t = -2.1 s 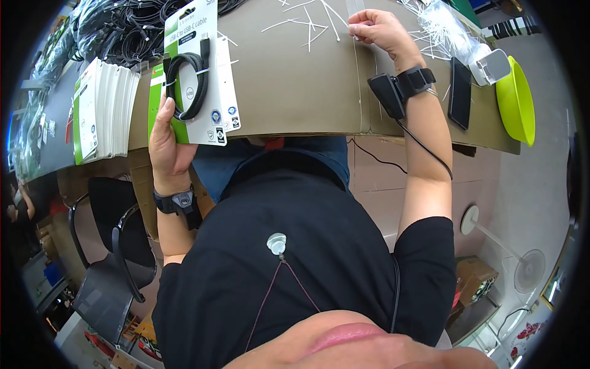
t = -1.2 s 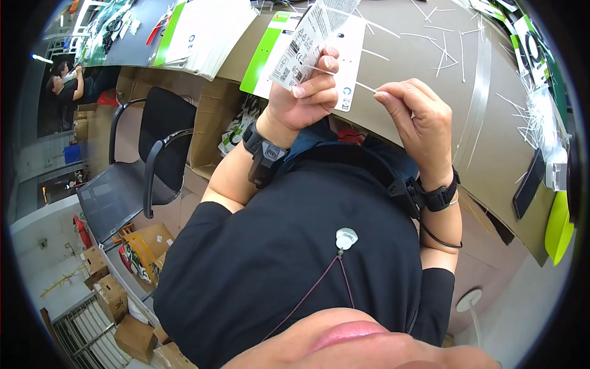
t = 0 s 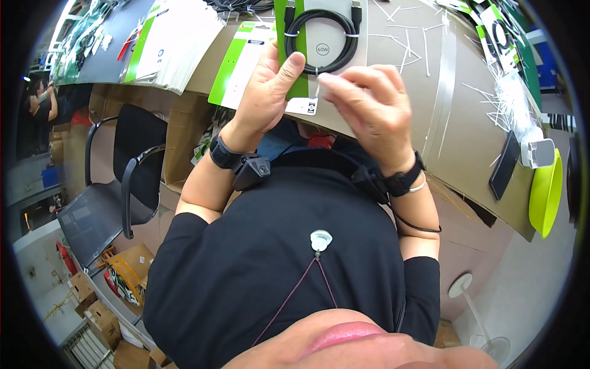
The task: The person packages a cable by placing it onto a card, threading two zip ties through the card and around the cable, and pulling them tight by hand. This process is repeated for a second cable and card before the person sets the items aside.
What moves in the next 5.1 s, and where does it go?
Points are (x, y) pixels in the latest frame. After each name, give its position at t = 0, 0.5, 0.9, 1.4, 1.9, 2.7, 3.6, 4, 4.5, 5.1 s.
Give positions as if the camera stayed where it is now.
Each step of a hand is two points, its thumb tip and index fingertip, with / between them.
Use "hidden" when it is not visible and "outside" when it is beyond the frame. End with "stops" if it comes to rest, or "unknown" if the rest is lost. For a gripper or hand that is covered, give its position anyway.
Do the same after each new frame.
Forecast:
green-white card with black cable attached: (322, 39) (327, 17) (363, 30) (413, 107) (392, 101) (340, 32) (335, 28) (389, 99) (299, 29) (319, 39)
white zip tie: (318, 88) (335, 66) (336, 68) hidden hidden (319, 89) (324, 77) (322, 77) (320, 77) (311, 86)
left hand: (295, 52)/(306, 34) (312, 62)/(301, 40) (330, 77)/(313, 48) (338, 97)/(336, 78) (328, 98)/(322, 81) (310, 90)/(290, 58) (310, 86)/(291, 54) (319, 102)/(311, 77) (301, 70)/(297, 42) (290, 61)/(313, 39)
right hand: (344, 88)/(341, 78) (352, 74)/(346, 76) (353, 79)/(352, 84) (354, 85)/(345, 80) (346, 110)/(343, 104) (333, 81)/(333, 79) (336, 90)/(340, 94) (336, 96)/(335, 99) (357, 76)/(358, 63) (335, 93)/(331, 69)

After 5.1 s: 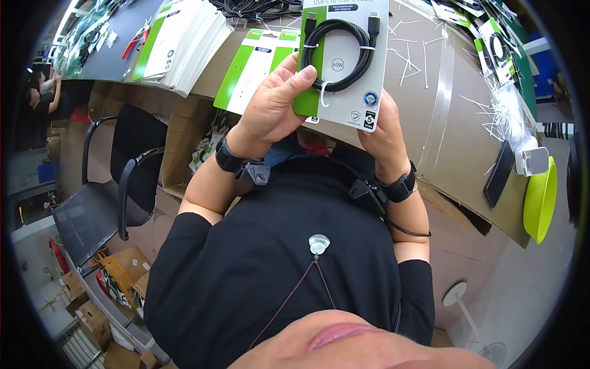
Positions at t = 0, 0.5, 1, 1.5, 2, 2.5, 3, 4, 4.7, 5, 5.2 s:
green-white card with black cable attached: (341, 54) (329, 65) (328, 69) (291, 45) (423, 32) outside outside hidden hidden hidden hidden
green-white packaging card: (289, 55) (289, 55) (289, 55) (289, 55) (289, 55) (294, 54) (288, 63) (327, 82) stops
coiled black cable: hidden hidden hidden hidden (334, 1) (334, 1) (334, 2) (327, 74) (330, 92) (326, 85) (324, 84)
white zip tie: (324, 94) (322, 91) (308, 90) hidden hidden hidden hidden hidden hidden hidden hidden
left hand: (307, 70)/(326, 51) (304, 76)/(316, 52) (296, 70)/(319, 61) (283, 55)/(324, 66) (324, 68)/(321, 39) (311, 91)/(310, 59) (297, 93)/(295, 62) (265, 41)/(293, 70) (308, 54)/(322, 77) (325, 58)/(332, 64) (321, 56)/(319, 55)
right hand: (345, 101)/(342, 79) (355, 99)/(352, 81) (346, 100)/(347, 86) (381, 84)/(379, 77) (432, 74)/(426, 60) outside outside (369, 59)/(331, 48) (353, 68)/(332, 63) (356, 69)/(340, 66) (365, 70)/(352, 66)

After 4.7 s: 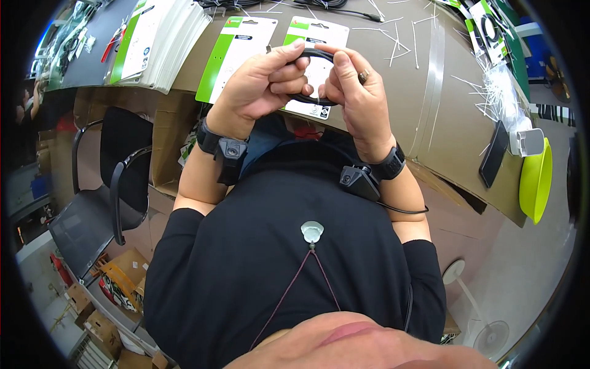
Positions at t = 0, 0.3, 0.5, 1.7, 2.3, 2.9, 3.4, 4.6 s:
green-white packaging card: (313, 66) (313, 66) (313, 66) (336, 26) (305, 13) (317, 30) (308, 28) (299, 14)
coiled black cable: (315, 77) (311, 70) (309, 69) (316, 42) (241, 9) (255, 21) (262, 28) (270, 22)
white zip tie: hidden (413, 40) (413, 40) (413, 40) (424, 39) (441, 34) (319, 50) (318, 40)
left hand: (287, 39)/(305, 64) (307, 42)/(316, 48) (303, 40)/(301, 39) (341, 63)/(339, 35) (288, 23)/(299, 12) (289, 33)/(302, 19) (272, 37)/(283, 23) (270, 40)/(272, 28)
right hand: (340, 52)/(315, 48) (343, 52)/(325, 50) (353, 53)/(339, 50) (342, 27)/(352, 21) (428, 55)/(431, 51) (428, 49)/(424, 43) (355, 77)/(357, 75) (357, 67)/(361, 72)

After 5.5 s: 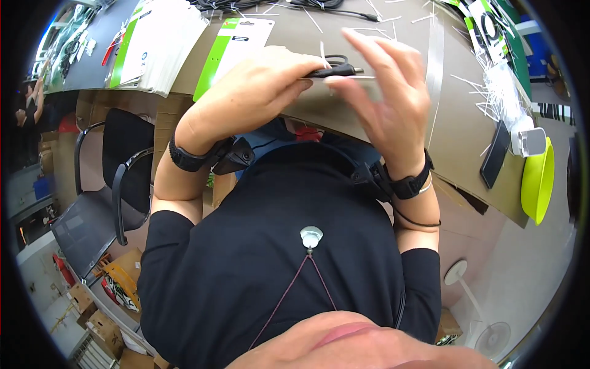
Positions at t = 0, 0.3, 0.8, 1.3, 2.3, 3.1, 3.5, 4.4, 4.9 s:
green-white packaging card: (327, 78) (336, 87) (336, 106) (333, 106) (312, 101) (325, 90) (335, 86) stops
coiled black cable: (327, 67) (339, 77) (324, 96) (321, 96) (317, 88) hidden hidden hidden hidden
white zip tie: (323, 55) (341, 85) (334, 90) (328, 90) (327, 85) (366, 84) (358, 84) stops
left hand: (301, 84)/(318, 62) (312, 91)/(332, 77) (308, 114)/(323, 107) (308, 114)/(320, 108) (305, 102)/(316, 93) (353, 62)/(360, 28) (345, 85)/(348, 80) (348, 81)/(349, 77) (344, 80)/(346, 77)
right hand: (353, 62)/(361, 52) (364, 72)/(365, 62) (345, 89)/(342, 82) (340, 96)/(338, 89) (338, 119)/(331, 112) (358, 94)/(363, 87) (372, 77)/(366, 75) unknown

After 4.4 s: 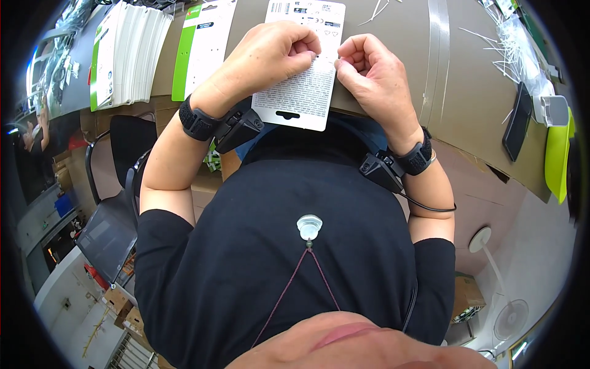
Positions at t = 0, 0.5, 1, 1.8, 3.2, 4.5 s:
green-white packaging card: (299, 65) (294, 65) (294, 66) (294, 71) (240, 105) (256, 92)
coiled black cable: hidden hidden hidden hidden (225, 103) (249, 87)
white zip tie: (327, 59) (321, 58) (321, 59) (310, 56) (242, 122) (256, 110)
left hand: (309, 56)/(311, 51) (304, 56)/(306, 51) (305, 59)/(309, 52) (297, 60)/(298, 50) (159, 80)/(160, 67) (232, 84)/(234, 60)

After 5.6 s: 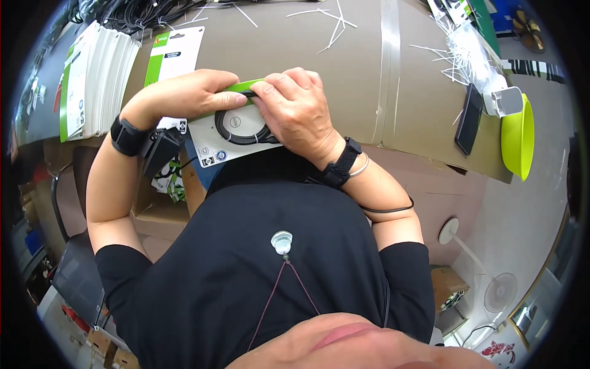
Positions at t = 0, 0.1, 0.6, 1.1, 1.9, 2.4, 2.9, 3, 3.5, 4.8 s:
green-white packaging card: (247, 122) (244, 132) (250, 126) (194, 106) (104, 157) (200, 100) (236, 72) (253, 69) (290, 65) (292, 73)
coiled black cable: (245, 118) (241, 129) (231, 146) (173, 126) (182, 117) (189, 111) (221, 93) (238, 87) (275, 80) (283, 87)
white zip tie: (256, 138) (255, 151) (259, 164) (240, 146) (135, 191) (224, 116) hidden hidden hidden hidden
white zip tie: hidden hidden hidden outside (181, 127) (155, 100) (234, 107) (254, 102) (282, 87) (278, 93)
left hand: (237, 103)/(227, 96) (236, 112)/(228, 107) (203, 135)/(211, 122) (154, 123)/(181, 104) (112, 144)/(145, 130) (159, 118)/(171, 81) (211, 106)/(210, 63) (233, 102)/(235, 63) (263, 84)/(262, 66) (267, 100)/(273, 62)
right hand: (262, 99)/(257, 87) (260, 106)/(257, 92) outside (339, 8)/(325, 7) (226, 131)/(234, 123) (279, 87)/(269, 67) (275, 100)/(262, 95) (286, 88)/(272, 86) (297, 101)/(297, 101) (286, 105)/(289, 107)

